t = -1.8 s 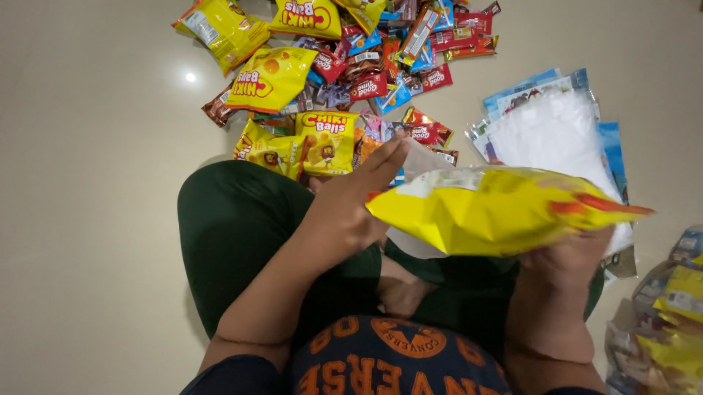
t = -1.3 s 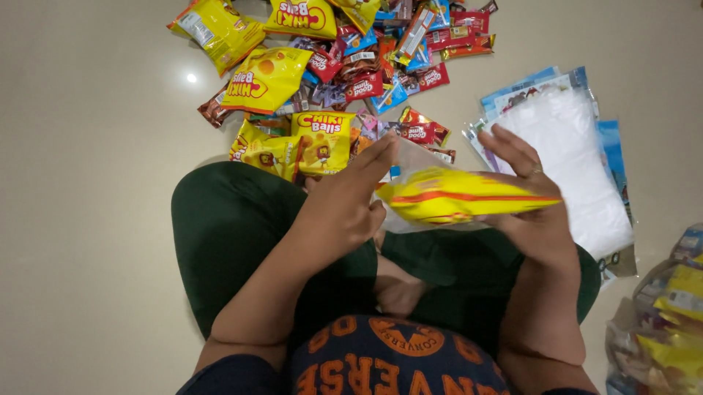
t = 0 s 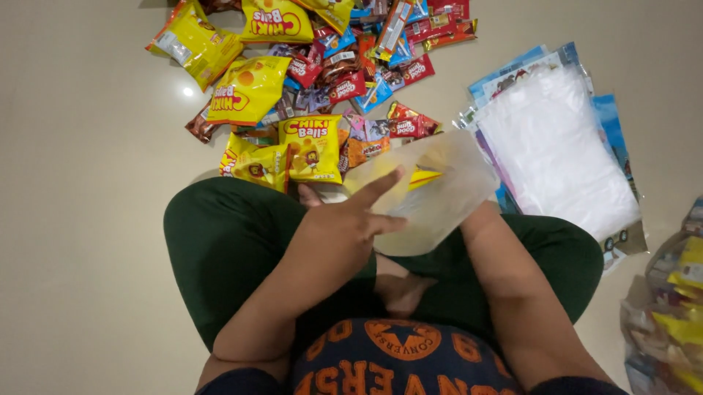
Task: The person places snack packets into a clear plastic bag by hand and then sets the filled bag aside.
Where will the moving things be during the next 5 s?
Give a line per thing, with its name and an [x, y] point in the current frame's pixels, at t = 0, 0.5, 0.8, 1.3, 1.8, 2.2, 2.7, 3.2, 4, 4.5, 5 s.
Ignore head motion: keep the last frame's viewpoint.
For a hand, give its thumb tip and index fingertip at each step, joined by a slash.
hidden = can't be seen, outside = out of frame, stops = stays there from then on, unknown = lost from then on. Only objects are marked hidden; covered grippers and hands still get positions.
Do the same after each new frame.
clear plastic bag: [428, 192] [427, 201] [435, 204] [430, 202] [419, 200] [421, 199] [419, 190] [412, 199] [429, 193] [421, 189] [420, 197]
yellow Chiki Balls packet: [404, 180] [407, 186] [410, 187] [407, 186] [405, 185] [407, 185] [372, 180] [403, 189] stops
brown snack packet: hidden [513, 97] [530, 98] [544, 176] [389, 191] [391, 189] hidden hidden hidden hidden hidden
red Good Time packet: [343, 89] [343, 89] [343, 89] [343, 89] [343, 89] [343, 89] [343, 89] [343, 89] [343, 89] [375, 80] [436, 209]
left hand: [361, 235]/[405, 232] [376, 219]/[391, 181] [381, 227]/[391, 182] [381, 221]/[391, 174] [372, 214]/[385, 168] [372, 218]/[386, 172] [379, 221]/[401, 182] [374, 218]/[393, 181] [377, 221]/[389, 163] [370, 220]/[389, 168] [374, 220]/[387, 161]
right hand: [479, 127]/[473, 118] [521, 98]/[516, 84] [537, 99]/[517, 100] [533, 183]/[565, 161] [433, 201]/[437, 189] [458, 197]/[457, 191] [402, 203]/[406, 199] [421, 218]/[419, 194] [388, 78]/[388, 92] [395, 82]/[395, 78] [465, 220]/[470, 207]

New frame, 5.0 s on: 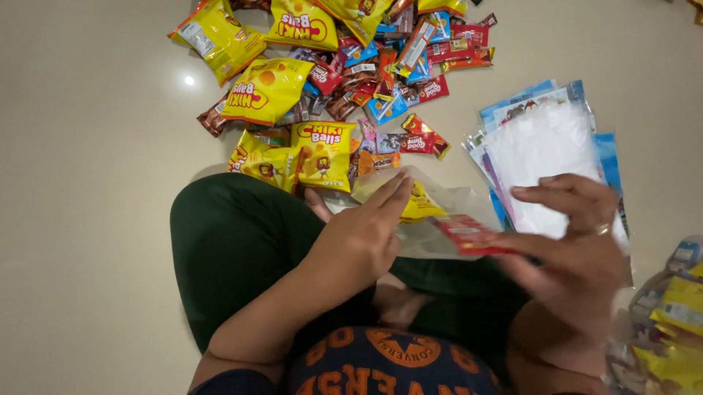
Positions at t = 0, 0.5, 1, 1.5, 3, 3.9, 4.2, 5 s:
clear plastic bag: [439, 217] [435, 210] [434, 219] [438, 185] [421, 227] [470, 318] [499, 307] [624, 244]
yellow Chiki Balls packet: [420, 204] [413, 199] [419, 204] [406, 193] hidden hidden [478, 325] [601, 241]
red Good Time packet: [467, 234] [440, 214] [416, 185] [399, 172] hidden hidden hidden hidden
orange and silver wafer bar: [414, 46] [414, 46] [414, 46] [414, 46] [428, 233] hidden hidden hidden
left hand: [391, 235]/[410, 179] [390, 232]/[409, 173] [386, 234]/[415, 179] [377, 211]/[394, 149] [382, 219]/[404, 169] [460, 222]/[509, 188] [480, 226]/[563, 185] [435, 164]/[434, 120]
right hand: [486, 245]/[493, 233] [451, 224]/[450, 219] [470, 237]/[462, 218] [537, 161]/[513, 151] [479, 246]/[460, 234] [460, 234]/[481, 184] [496, 197]/[497, 178] [617, 180]/[615, 177]

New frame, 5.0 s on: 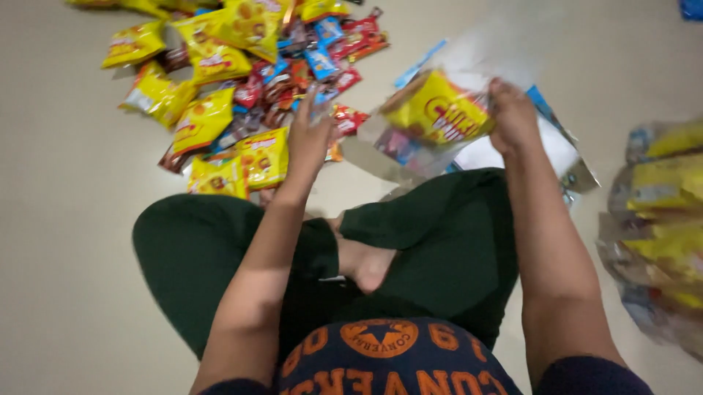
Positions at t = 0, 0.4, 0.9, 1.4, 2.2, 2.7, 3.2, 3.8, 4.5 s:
clear plastic bag: [456, 104] [641, 129] [699, 266] [676, 291] [695, 310] outside [685, 285] [612, 258] [612, 258]
yellow Chiki Balls packet: [439, 110] [615, 122] [663, 256] [648, 284] [655, 291] [683, 271] [691, 278] [636, 265] [636, 265]
left hand: [329, 116]/[318, 85] [374, 211]/[379, 209] [375, 199]/[373, 211] [380, 201]/[373, 215] [396, 194]/[381, 208] [376, 196]/[374, 213] [373, 206]/[376, 212] [370, 198]/[369, 212] [373, 191]/[370, 199]
right hand: [490, 82]/[488, 81] [688, 127]/[688, 118] outside outside [589, 282]/[630, 293] [647, 247]/outside [650, 246]/outside [484, 59]/[481, 47] [439, 116]/[442, 116]

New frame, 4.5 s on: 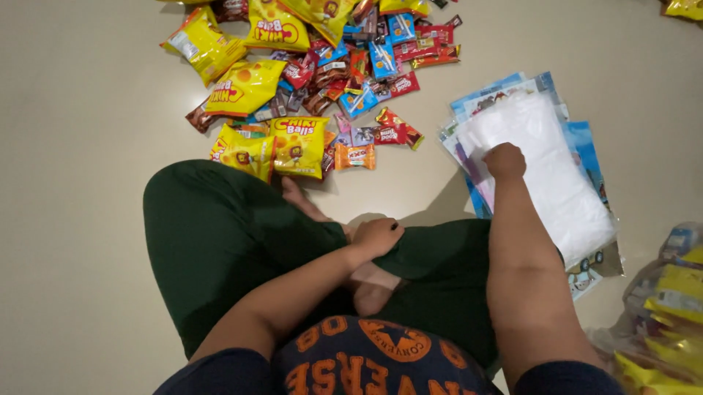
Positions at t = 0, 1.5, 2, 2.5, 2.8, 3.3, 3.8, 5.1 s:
clear plastic bag: [527, 165] [406, 186] [403, 180] [397, 186] [401, 181] [401, 180] stops
yellow Chiki Balls packet: [299, 146] [299, 146] [299, 146] [308, 153] [324, 160] [332, 151] stops
small blue candy packet: [358, 101] [358, 101] [358, 101] [358, 101] [358, 101] [358, 101] [377, 99] [389, 173]
left hand: [405, 223]/[397, 225] [391, 182]/[392, 177] [374, 165]/[373, 158] [293, 140]/[285, 139] [327, 164]/[299, 142] [330, 145]/[313, 118] [367, 101]/[365, 89] [397, 169]/[390, 170]
right hand: [490, 156]/[493, 157] [385, 172]/[397, 181] [426, 167]/[431, 174] [408, 165]/[418, 173] stops

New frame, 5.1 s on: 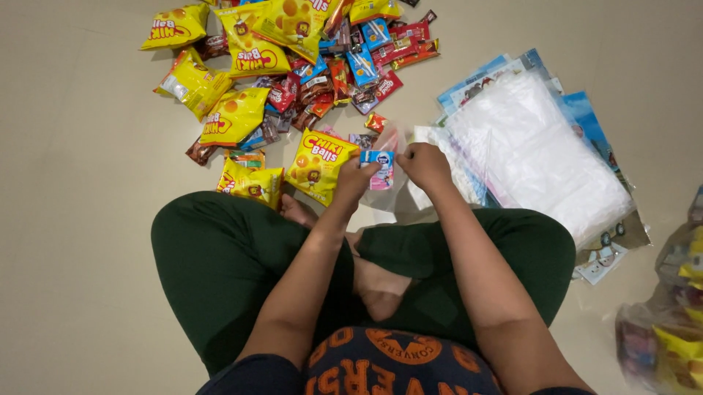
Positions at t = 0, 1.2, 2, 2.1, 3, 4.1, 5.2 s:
clear plastic bag: [395, 170] [444, 175] [397, 217] [386, 226] [357, 222] [360, 213] [340, 185]
yellow Chiki Balls packet: [321, 165] [321, 165] [321, 165] [321, 165] [326, 146] [348, 213] [326, 185]
small blue candy packet: [378, 170] [421, 178] [371, 197] [358, 203] [323, 200] hidden hidden
left hand: [384, 164]/[379, 167] [406, 168]/[432, 115] [334, 184]/[359, 187] [328, 192]/[350, 196] [308, 228]/[316, 191] [317, 230]/[320, 186] [287, 220]/[304, 169]
right hand: [398, 157]/[406, 166] [482, 173]/[488, 213] [439, 204]/[432, 191] [430, 215]/[417, 203] [330, 144]/[340, 137] [379, 238]/[359, 202] [387, 143]/[386, 136]

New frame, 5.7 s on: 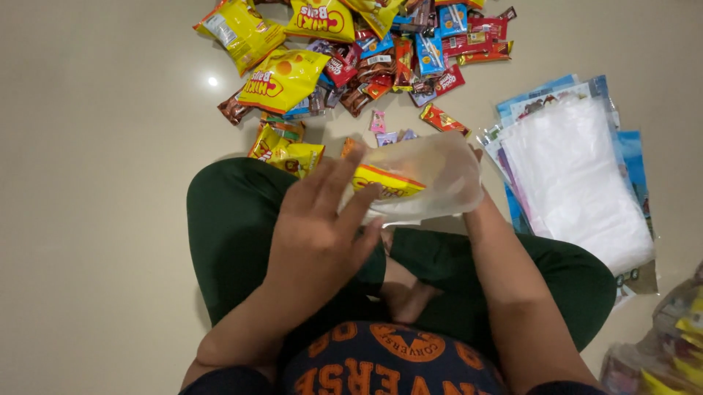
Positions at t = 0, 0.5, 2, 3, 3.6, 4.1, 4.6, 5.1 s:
clear plastic bag: [420, 181] [414, 183] [398, 191] [402, 200] [409, 196] [403, 210] [403, 213] [398, 214]
yellow Chiki Balls packet: [387, 182] [388, 176] [387, 166] [380, 177] [385, 185] [381, 186] [390, 190] [381, 195]
red Good Time packet: [463, 130] [551, 106] [366, 189] [360, 194] hidden hidden hidden hidden
red and gold wafer bar: [444, 121] [444, 121] [444, 121] [518, 81] [383, 237] hidden hidden hidden
small orange snack packet: [409, 166] [409, 166] [409, 166] [409, 166] [409, 166] [409, 166] [409, 166] [428, 158]
left hand: [382, 217]/[378, 187] [375, 230]/[383, 222] [402, 268]/[387, 242] [351, 205]/[359, 197] [352, 220]/[373, 182] [345, 223]/[369, 181] [351, 239]/[381, 190] [349, 234]/[378, 182]
right hand: [439, 154]/[452, 142] [566, 126]/[586, 108] [496, 125]/[493, 119] [546, 111]/[550, 79] [395, 254]/[385, 228] [533, 218]/[524, 177] [429, 164]/[431, 159] [427, 168]/[437, 158]

